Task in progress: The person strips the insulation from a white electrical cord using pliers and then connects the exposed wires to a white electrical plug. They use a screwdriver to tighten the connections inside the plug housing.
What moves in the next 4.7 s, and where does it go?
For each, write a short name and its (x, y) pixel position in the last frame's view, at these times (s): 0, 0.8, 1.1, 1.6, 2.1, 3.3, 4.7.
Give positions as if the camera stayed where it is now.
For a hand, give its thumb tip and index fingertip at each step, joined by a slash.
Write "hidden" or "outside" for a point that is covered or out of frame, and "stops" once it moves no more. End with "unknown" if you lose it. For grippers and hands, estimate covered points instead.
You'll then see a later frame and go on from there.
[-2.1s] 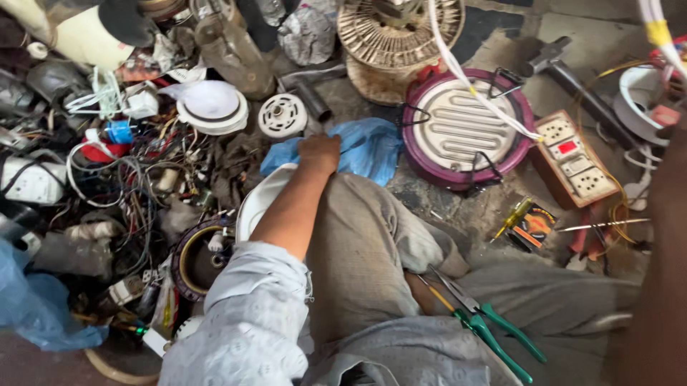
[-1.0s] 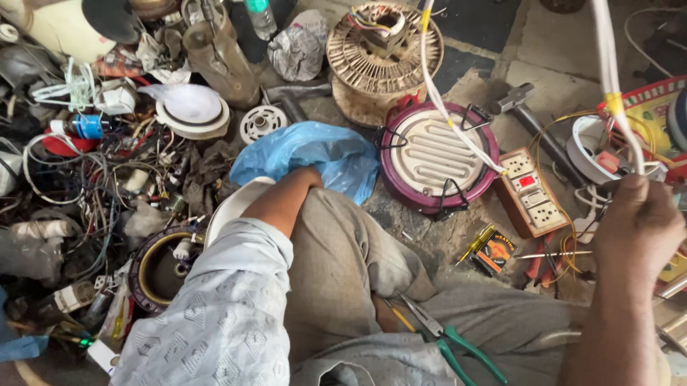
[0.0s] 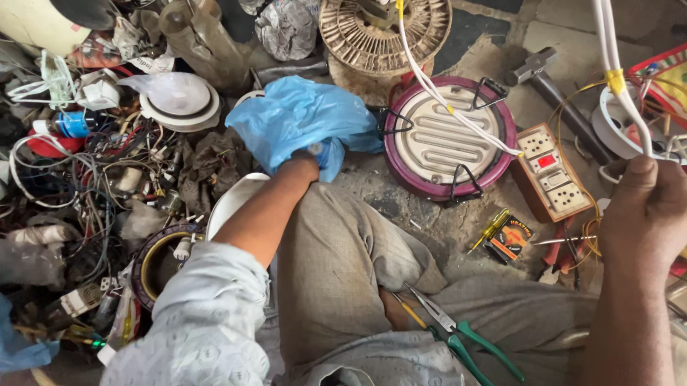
white cord with yellow tape: (401, 11) outside (331, 71) (326, 111) stops
small blue cardboard box: (315, 150) (341, 143) (357, 192) (450, 165) (482, 196) (480, 190) (464, 185)
left hand: (318, 149)/(313, 134) (351, 154)/(337, 128) (360, 205)/(365, 154) (449, 160)/(446, 125) (491, 216)/(512, 161) (482, 204)/(521, 177) (479, 212)/(502, 172)
right hand: (644, 164)/(622, 177) (570, 162)/(580, 149) (450, 196)/(459, 192) (476, 213)/(498, 185) (500, 203)/(515, 177) (519, 209)/(519, 174) (502, 214)/(513, 198)

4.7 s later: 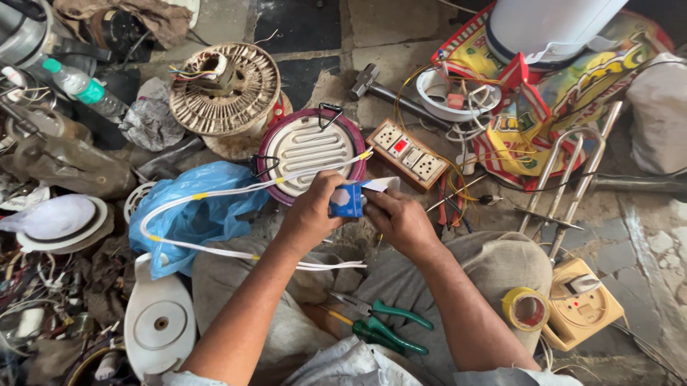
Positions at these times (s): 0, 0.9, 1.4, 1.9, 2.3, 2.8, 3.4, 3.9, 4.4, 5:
small blue cardboard box: (348, 199) (476, 209) stops
white three-pin plug base: hidden (347, 172) (301, 197) (300, 196) (305, 194) (307, 196) (312, 194) (310, 194) (305, 195) (311, 195)
white plug cover: hidden (345, 175) (300, 200) (299, 199) (304, 197) stops
yellow tester screwdriver: (381, 222) (381, 222) (391, 235) (392, 205) (392, 185) (326, 203) (316, 201) (323, 194) (318, 194) (310, 191)
left hand: (350, 218)/(343, 180) (331, 157)/(357, 152) (284, 176)/(307, 182) (286, 174)/(303, 181) (290, 172)/(308, 179) (295, 172)/(311, 180) (299, 173)/(317, 181) (301, 175)/(316, 185) (290, 176)/(309, 183) (297, 175)/(313, 182)
right hand: (365, 212)/(367, 195) (413, 191)/(423, 171) (382, 218)/(403, 209) (382, 212)/(402, 204) (394, 192)/(398, 182) (317, 208)/(316, 193) (317, 215)/(313, 198) (343, 212)/(326, 192) (335, 207)/(334, 195) (309, 193)/(319, 189)

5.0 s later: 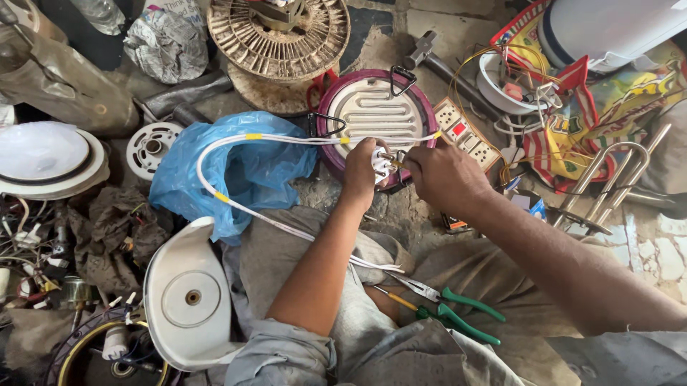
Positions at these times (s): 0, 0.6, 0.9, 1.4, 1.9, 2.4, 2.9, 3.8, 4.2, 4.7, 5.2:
left hand: (369, 140)/(386, 151) (369, 139)/(387, 150) (369, 139)/(387, 149) (367, 139)/(386, 149) (361, 137)/(382, 143) (369, 140)/(389, 150) (366, 137)/(387, 144) (367, 138)/(387, 143) (366, 140)/(387, 145) (366, 138)/(386, 141) (354, 137)/(376, 138)
right hand: (407, 165)/(411, 162) (409, 165)/(414, 158) (410, 168)/(413, 158) (410, 174)/(414, 154) (400, 174)/(396, 165) (403, 185)/(401, 173) (402, 173)/(404, 161) (408, 170)/(407, 155) (398, 172)/(411, 162) (394, 161)/(406, 146) (391, 151)/(398, 145)

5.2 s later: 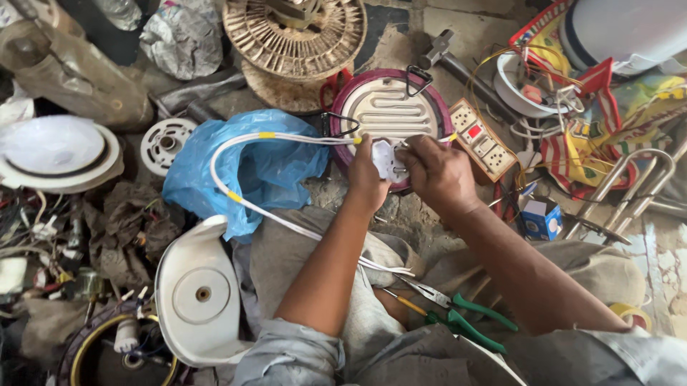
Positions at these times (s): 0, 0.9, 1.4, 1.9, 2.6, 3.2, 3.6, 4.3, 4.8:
white three-pin plug base: (395, 162) (445, 175) (402, 150) (397, 146) (435, 164) (504, 175) (490, 179) (454, 189) (434, 200)
white plug cover: (382, 159) (459, 175) (418, 168) (421, 164) (455, 166) (467, 198) (441, 206) (468, 207) hidden
yellow tester screwdriver: hidden hidden (450, 216) (494, 210) (475, 232) (500, 214) (494, 224) (480, 206) (472, 196)
left hand: (363, 139)/(385, 140) (464, 192)/(461, 151) (396, 139)/(408, 140) (395, 136)/(404, 136) (446, 164)/(437, 164) (438, 174)/(452, 186) (429, 210)/(435, 200) (429, 202)/(444, 194) (389, 208)/(398, 206)
right hand: (401, 154)/(408, 148) (447, 147)/(434, 154) (460, 197)/(448, 195) (508, 191)/(503, 194) (478, 182)/(462, 185) (534, 166)/(504, 178) (508, 163)/(494, 177) (450, 196)/(464, 183) (440, 216)/(450, 194)

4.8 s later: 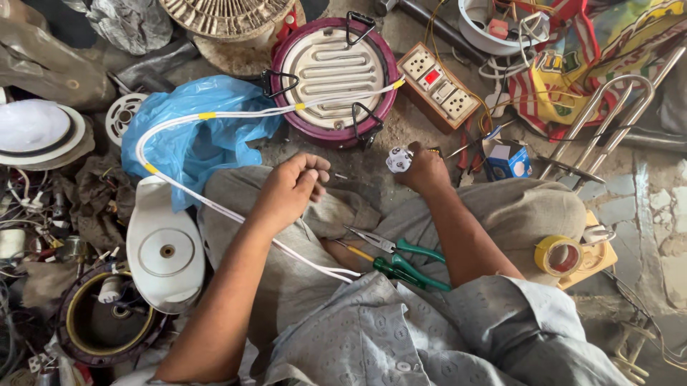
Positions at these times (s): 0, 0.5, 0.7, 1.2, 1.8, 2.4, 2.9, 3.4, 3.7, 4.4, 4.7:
white cord with yellow tape: (206, 116) (206, 116) (206, 116) (218, 123) (204, 138) (203, 140) (198, 140) (193, 146) (193, 148) (183, 139) (190, 145)
yellow tester screwdriver: (434, 151) (417, 192) (422, 200) (437, 225) (437, 232) hidden hidden (424, 231) (419, 228) hidden hidden
small white cord sleeve: (310, 175) (341, 171) (361, 177) (415, 187) (412, 196) (400, 204) (406, 198) (403, 185) (399, 178) (387, 185) (384, 178)
left hand: (315, 172)/(324, 169) (350, 181)/(341, 136) (356, 178)/(366, 136) (357, 256)/(364, 243) (390, 209)/(366, 207) (381, 209)/(367, 204) (380, 215)/(364, 196) (381, 196)/(359, 176) (378, 190)/(352, 177) (366, 198)/(353, 188) (361, 193)/(355, 181)
right hand: (401, 175)/(412, 152) (409, 153)/(401, 149) (365, 186)/(370, 179) (420, 196)/(417, 184) (418, 204)/(414, 191) (403, 218)/(403, 201) (410, 212)/(411, 190) (408, 194)/(405, 182) (402, 187)/(402, 172) (395, 198)/(388, 177) (388, 192)/(389, 177)

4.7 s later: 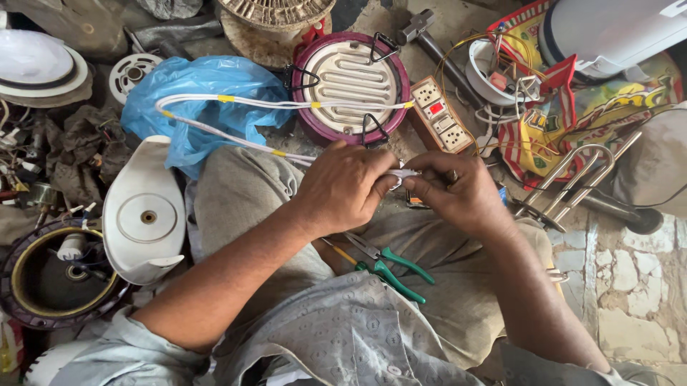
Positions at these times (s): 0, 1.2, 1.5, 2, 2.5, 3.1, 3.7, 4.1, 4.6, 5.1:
white cord with yellow tape: (227, 99) (233, 99) (234, 99) (234, 102) (220, 99) (224, 108) (199, 104) (201, 110) (198, 110) (202, 104)
yellow tester screwdriver: hidden hidden hidden hidden (446, 224) (449, 217) (431, 174) (416, 141) (423, 143) (411, 141)
small white cord sleeve: (407, 174) (411, 166) (415, 156) (425, 160) (409, 163) (411, 159) (358, 126) (355, 118) (360, 115) (423, 97)
left hand: (391, 179)/(389, 166) (393, 165)/(395, 155) (398, 158)/(389, 151) (406, 162)/(397, 148) (399, 163)/(387, 161) (399, 156)/(390, 154) (339, 104)/(337, 129) (333, 93)/(335, 122) stops
right hand: (408, 186)/(410, 174) (404, 177)/(412, 159) (409, 170)/(408, 157) (419, 168)/(429, 146) (430, 161)/(414, 181) (424, 147)/(419, 180) (351, 145)/(361, 109) (344, 131)/(367, 117) (352, 133)/(359, 102) (409, 99)/(417, 82)

